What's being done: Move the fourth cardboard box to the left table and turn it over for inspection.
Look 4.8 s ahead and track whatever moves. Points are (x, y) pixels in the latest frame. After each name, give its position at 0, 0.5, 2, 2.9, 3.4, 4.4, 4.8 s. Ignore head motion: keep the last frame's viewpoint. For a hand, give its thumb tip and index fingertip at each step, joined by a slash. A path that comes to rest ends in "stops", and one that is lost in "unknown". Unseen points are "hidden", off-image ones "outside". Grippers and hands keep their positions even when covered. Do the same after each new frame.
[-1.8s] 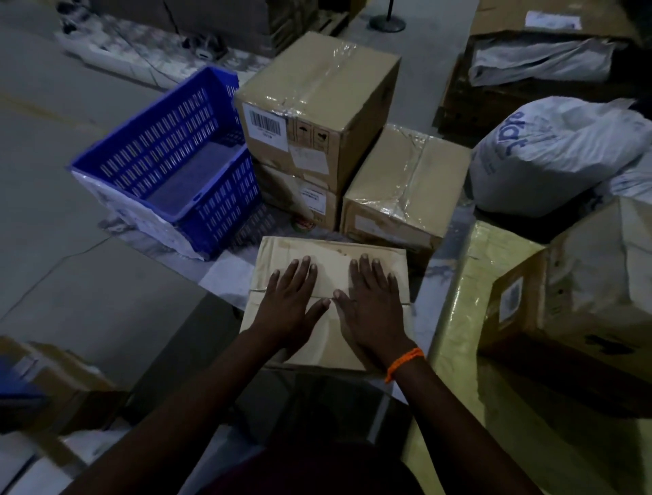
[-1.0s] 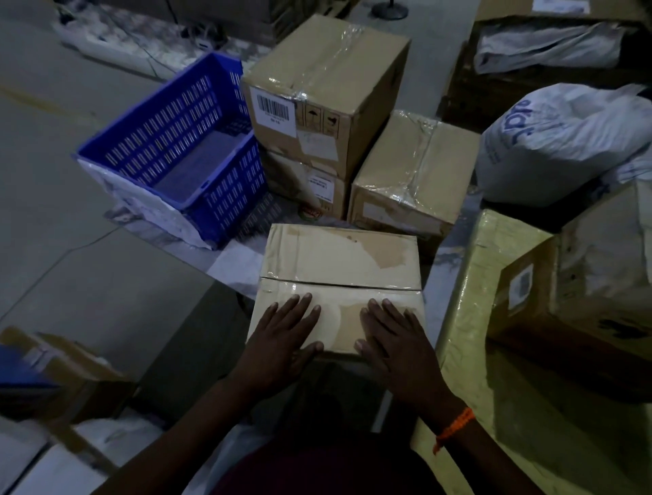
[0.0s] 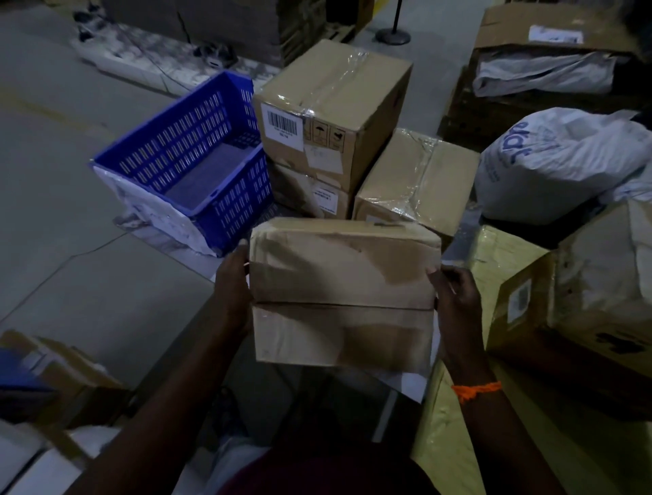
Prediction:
tan PICO cardboard box: (343, 293) (360, 275) (359, 269) (338, 280) (335, 298) stops
left hand: (248, 238)/(257, 243) (264, 265)/(274, 274) (343, 312)/(330, 270) (278, 292)/(253, 246) (255, 312)/(257, 306) (329, 294)/(313, 259) (329, 304)/(313, 266)
right hand: (429, 266)/(430, 267) (453, 296)/(444, 306) (380, 312)/(390, 279) (400, 298)/(426, 265) (420, 348)/(421, 324) (346, 289)/(363, 262) (342, 301)/(360, 270)

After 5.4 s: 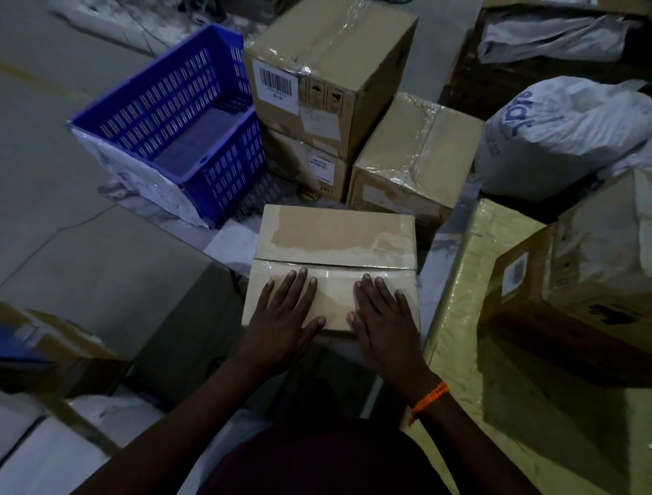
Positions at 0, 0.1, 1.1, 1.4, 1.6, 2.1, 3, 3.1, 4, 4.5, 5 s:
tan PICO cardboard box: (333, 268) (333, 268) (333, 272) (347, 254) (359, 254) (304, 218) (305, 211) (304, 209) (304, 209) (307, 207) (297, 206)
left hand: (319, 320)/(309, 282) (320, 319)/(311, 282) (254, 225)/(246, 221) (245, 219)/(251, 226) (255, 219)/(259, 232) (238, 195)/(233, 174) (269, 143)/(244, 126) (269, 150)/(258, 123) (303, 241)/(303, 208) (292, 203)/(274, 169) (264, 212)/(237, 163)
right hand: (354, 311)/(359, 283) (353, 311)/(358, 283) (429, 240)/(425, 235) (443, 251)/(442, 247) (460, 233)/(458, 224) (331, 249)/(322, 222) (331, 230)/(329, 215) (310, 206)/(316, 191) (326, 228)/(319, 206) (339, 188)/(339, 167) (340, 212)/(347, 166)

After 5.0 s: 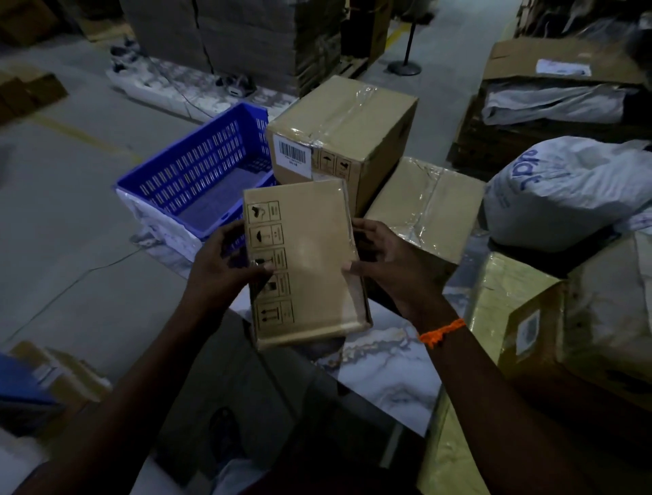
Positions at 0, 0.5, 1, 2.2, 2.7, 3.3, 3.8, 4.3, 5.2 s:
tan PICO cardboard box: (304, 263) (310, 297) (319, 328) (297, 269) (319, 276) (313, 271) (313, 271) (313, 271) (344, 310)
left hand: (273, 269)/(251, 225) (264, 332)/(247, 290) (254, 335)/(273, 330) (217, 221)/(241, 227) (276, 304)/(276, 293) (296, 244)/(294, 218) (299, 285)/(303, 262) (275, 255)/(276, 228) (278, 282)/(256, 242)
right hand: (343, 269)/(350, 227) (374, 296)/(359, 264) (393, 314)/(369, 327) (373, 195)/(344, 212) (384, 262)/(371, 265) (310, 239)/(311, 223) (321, 285)/(318, 263) (313, 318)/(324, 271) (399, 324)/(442, 300)

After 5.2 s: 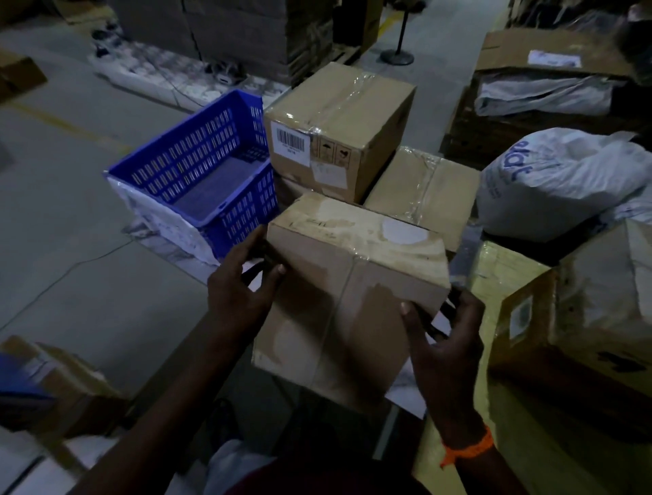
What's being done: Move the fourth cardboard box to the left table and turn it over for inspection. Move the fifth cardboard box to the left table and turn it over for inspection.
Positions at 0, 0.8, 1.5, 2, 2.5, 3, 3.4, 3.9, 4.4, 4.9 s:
tan PICO cardboard box: (348, 296) (330, 326) (450, 248) (460, 151) (438, 162) (437, 161) (432, 166) stops
tan PICO cardboard box with torn patches: (608, 304) (608, 304) (608, 304) (608, 304) (608, 304) (608, 304) (608, 304) outside outside (517, 422)
left hand: (282, 270)/(259, 230) (286, 345)/(278, 314) (400, 259)/(383, 206) (413, 152)/(414, 128) (405, 156)/(404, 141) (416, 172)/(398, 140) (517, 225)/(513, 207) outside outside (415, 411)/(407, 351)
right hand: (403, 309)/(445, 285) (377, 342)/(388, 314) (516, 293)/(528, 264) (502, 174)/(513, 159) (478, 179)/(486, 164) (473, 177)/(481, 166) (569, 258)/(597, 236) outside outside outside/(603, 472)

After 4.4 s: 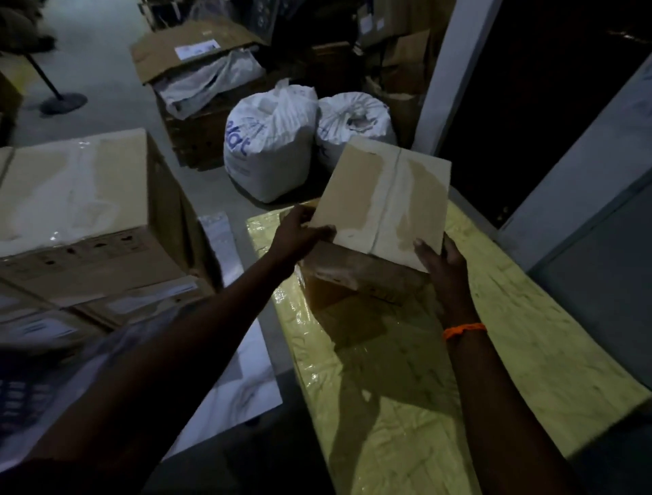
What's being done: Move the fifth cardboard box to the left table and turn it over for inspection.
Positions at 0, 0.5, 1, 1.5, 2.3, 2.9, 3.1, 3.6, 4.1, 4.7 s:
tan PICO cardboard box with torn patches: (379, 219) (208, 404) outside (57, 457) (86, 473) outside outside (15, 469) outside outside
left hand: (335, 229)/(321, 214) (167, 471)/(143, 420) outside outside outside outside outside outside outside outside
right hand: (413, 244)/(425, 230) (304, 417)/(314, 355) (156, 454)/(145, 402) (162, 389)/(150, 371) (144, 389)/(133, 367) (114, 402)/(92, 370) (126, 366)/(107, 353) (130, 418)/(156, 388) (94, 336)/(95, 325) (67, 338)/(57, 346)

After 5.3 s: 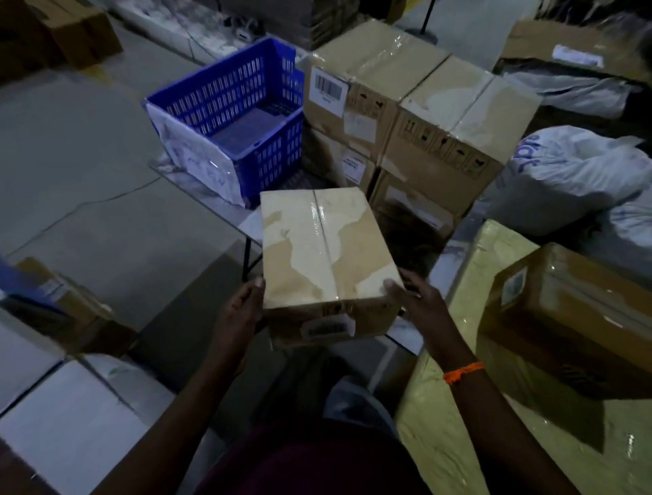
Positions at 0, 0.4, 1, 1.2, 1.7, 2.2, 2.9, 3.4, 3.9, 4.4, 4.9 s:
tan PICO cardboard box with torn patches: (328, 263) (327, 274) (326, 273) (327, 271) (334, 220) (354, 228) (316, 218) (286, 219) (318, 245) (319, 246) (341, 229)
left hand: (264, 284)/(275, 279) (274, 313)/(272, 303) (277, 249)/(269, 236) (281, 250)/(270, 227) (275, 213)/(275, 196) (301, 204)/(290, 205) (323, 248)/(318, 193) (198, 218)/(208, 218) (252, 252)/(237, 244) (254, 225)/(245, 213) (290, 230)/(265, 204)
right hand: (386, 282)/(386, 273) (380, 312)/(387, 297) (364, 251)/(370, 232) (368, 252)/(372, 226) (395, 229)/(401, 208) (420, 271)/(413, 263) (392, 268)/(397, 259) (372, 246)/(363, 243) (394, 249)/(395, 258) (390, 226)/(396, 218) (414, 207)/(417, 206)

